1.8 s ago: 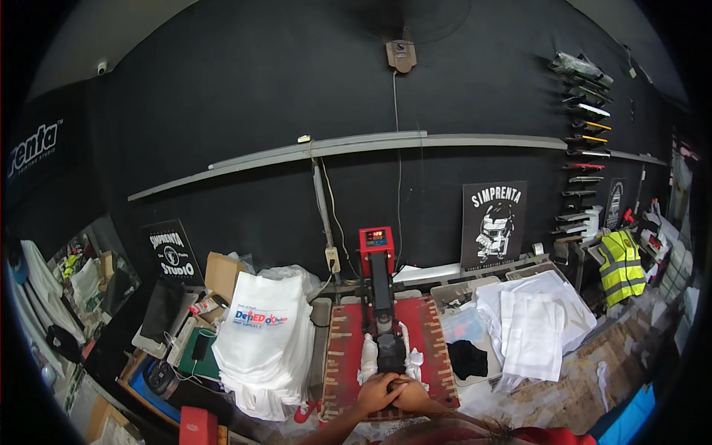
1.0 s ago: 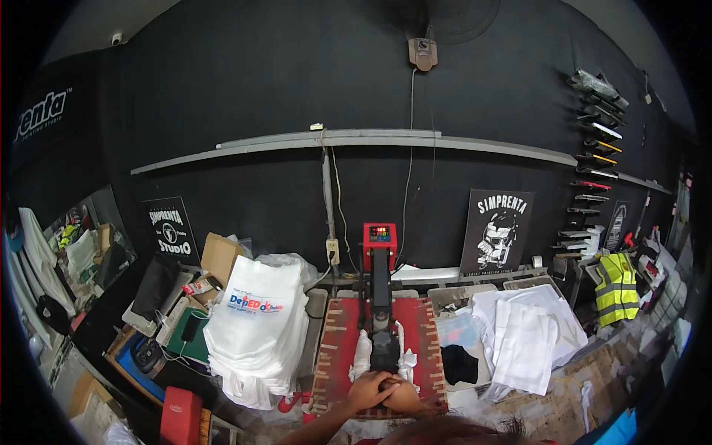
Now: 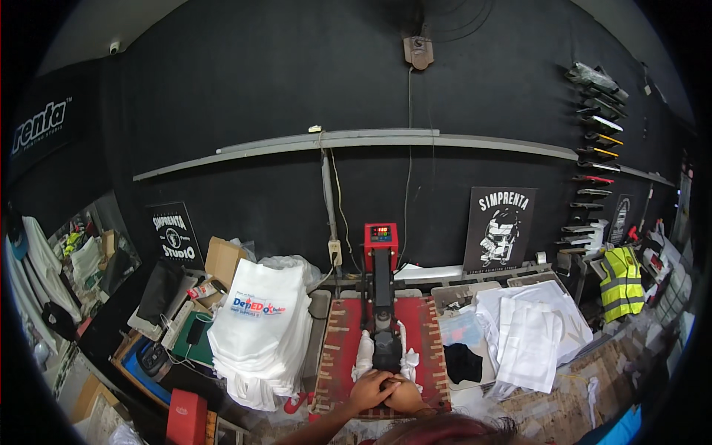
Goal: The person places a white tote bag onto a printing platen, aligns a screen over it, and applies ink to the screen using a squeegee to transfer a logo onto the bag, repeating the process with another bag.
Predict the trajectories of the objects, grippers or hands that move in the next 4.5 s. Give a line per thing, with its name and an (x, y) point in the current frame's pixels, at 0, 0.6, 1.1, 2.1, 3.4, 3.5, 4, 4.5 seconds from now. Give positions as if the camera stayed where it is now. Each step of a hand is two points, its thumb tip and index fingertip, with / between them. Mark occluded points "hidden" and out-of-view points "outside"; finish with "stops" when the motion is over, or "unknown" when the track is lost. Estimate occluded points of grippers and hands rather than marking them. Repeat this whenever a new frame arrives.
black cloth: (463, 363) (463, 363) (463, 363) (463, 363) (449, 364) (449, 368) (447, 427) (440, 422)
left hand: (397, 384)/(392, 377) (354, 345)/(382, 334) (358, 366)/(374, 359) (385, 337)/(370, 335) outside outside (446, 430)/(448, 404) (437, 426)/(446, 412)
right hand: (386, 395)/(383, 386) (407, 356)/(395, 344) (400, 375)/(401, 377) (379, 396)/(389, 401) (445, 375)/(451, 363) (452, 378)/(457, 368) (458, 423)/(447, 419) (441, 426)/(460, 394)

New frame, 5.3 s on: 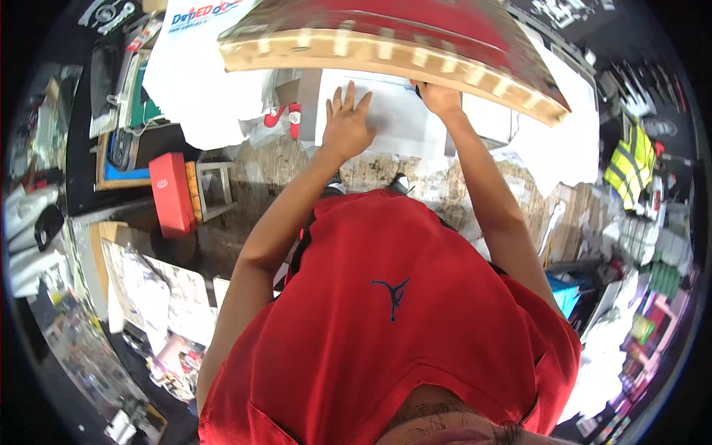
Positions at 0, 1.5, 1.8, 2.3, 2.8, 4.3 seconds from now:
black cloth: (419, 89) (329, 68) (432, 68) (424, 85) (329, 68) (439, 71)
left hand: (375, 129)/(371, 92) (354, 137)/(348, 108) (346, 128)/(340, 106) (349, 127)/(340, 105) (352, 136)/(346, 116) (337, 92)/(333, 72)
right hand: (411, 76)/(420, 66) (331, 75)/(325, 66) (431, 73)/(429, 58) (422, 93)/(419, 79) (332, 77)/(324, 69) (431, 78)/(439, 62)

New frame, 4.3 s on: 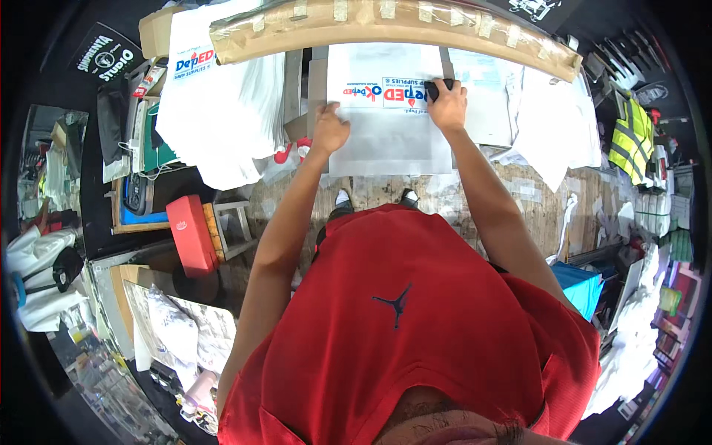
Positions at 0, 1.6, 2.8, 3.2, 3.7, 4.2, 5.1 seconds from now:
black cloth: (436, 89) (497, 155) (483, 112) stops
white tote bag with logo: (387, 107) (396, 108) (392, 108) (325, 127) (166, 232) (115, 138) (184, 46)
clear transfer film: (384, 93) (473, 116) hidden hidden hidden hidden hidden
left hand: (344, 122)/(337, 103) (327, 140)/(326, 138) (339, 166)/(335, 164) (280, 151)/(284, 136) (167, 259)/(161, 237) unknown
right hand: (429, 97)/(434, 80) (501, 138)/(500, 138) (469, 145)/(472, 135) (384, 171)/(373, 143) (233, 191)/(240, 182) (189, 88)/(188, 78) (232, 1)/outside

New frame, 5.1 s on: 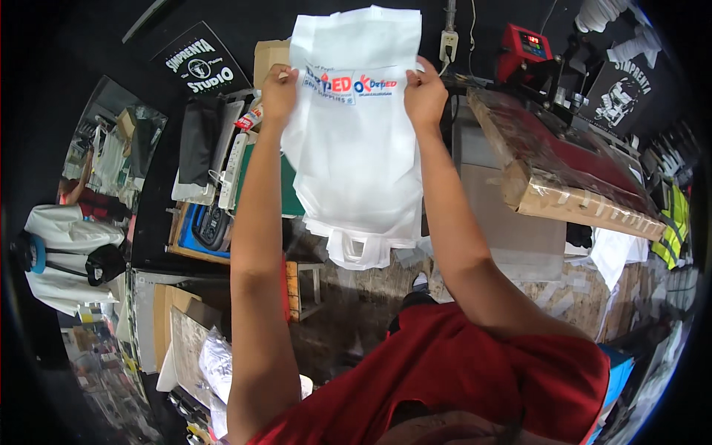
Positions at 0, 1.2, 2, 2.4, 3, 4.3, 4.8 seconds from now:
white tote bag with logo: (356, 111) (368, 148) (369, 141) (362, 145) (366, 141) (358, 147) (358, 147)
stack of printed white tote bags: (358, 189) (358, 189) (358, 189) (358, 189) (358, 189) (358, 167) (359, 167)
left hand: (298, 73)/(292, 76) (344, 59)/(330, 58) (361, 54)/(346, 37) (303, 127)/(290, 128) (335, 126)/(303, 119) (284, 169)/(312, 174) (301, 187)/(309, 187)
right hand: (406, 78)/(418, 64) (408, 161)/(412, 147) (409, 159)/(412, 146) (409, 155)/(410, 146) (405, 128)/(434, 118) (416, 160)/(403, 170) (423, 165)/(409, 174)

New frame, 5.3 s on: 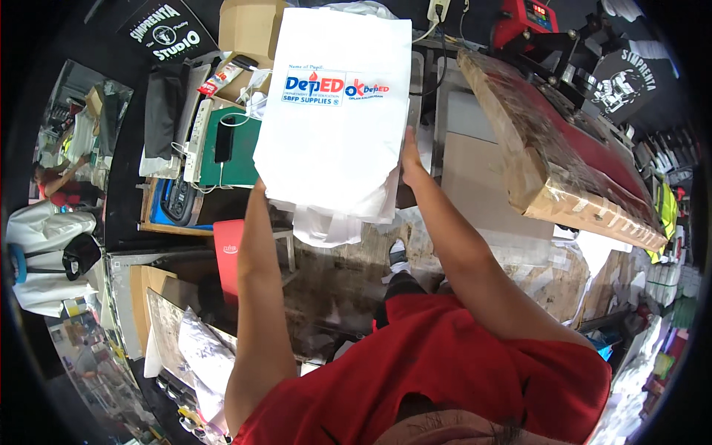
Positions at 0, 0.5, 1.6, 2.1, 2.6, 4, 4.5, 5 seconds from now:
white tote bag with logo: (334, 107) (332, 111) (427, 186) stops
stack of printed white tote bags: (334, 129) (332, 132) (337, 162) stops
plain white tote bag: (596, 251) (596, 251) (596, 251) (640, 252) (676, 304) (551, 251) (554, 244) (549, 244)
left hand: (275, 161)/(285, 164) (259, 94)/(273, 105) (392, 292)/(386, 295) (429, 278)/(422, 274) (500, 281)/(494, 275) (443, 213)/(434, 212) (449, 201)/(439, 199) (447, 196)/(435, 194)
right hand: (403, 128)/(393, 140) (404, 93)/(401, 100) (570, 245)/(581, 235) (573, 238)/(576, 235) (627, 253)/(628, 253) (533, 252)/(544, 245) (531, 218)/(536, 217) (528, 215)/(534, 214)

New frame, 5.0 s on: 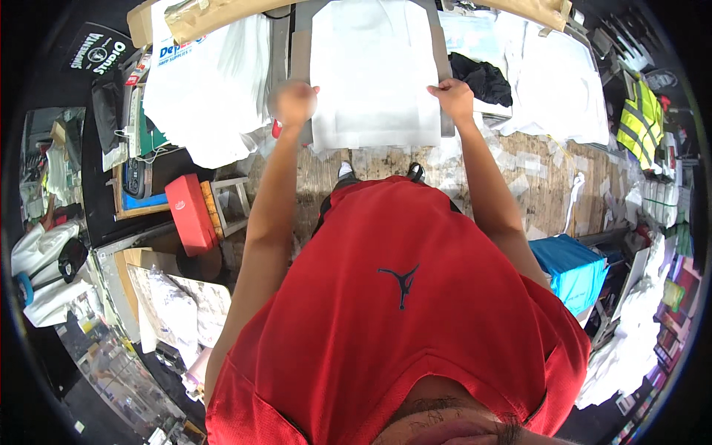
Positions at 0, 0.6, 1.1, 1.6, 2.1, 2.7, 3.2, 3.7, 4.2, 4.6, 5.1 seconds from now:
red heat press lid with wrapped handle: (239, 9) (239, 9) (239, 9) (239, 9) (239, 9) (239, 9) (239, 9) outside (358, 2) (382, 35) (392, 40)
left hand: (318, 88)/(308, 91) (319, 88)/(309, 93) (318, 88)/(309, 93) (320, 86)/(316, 82) (381, 72)/(378, 51) (351, 81)/(350, 66) (343, 98)/(323, 53) unknown
right hand: (428, 88)/(440, 89) (430, 87)/(440, 89) (431, 88)/(439, 89) (427, 85)/(432, 75) (385, 77)/(386, 57) (383, 84)/(376, 51) (370, 85)/(377, 37) (349, 79)/(339, 47) (353, 135)/(340, 113) (474, 168)/(480, 171) (479, 60)/(482, 61)

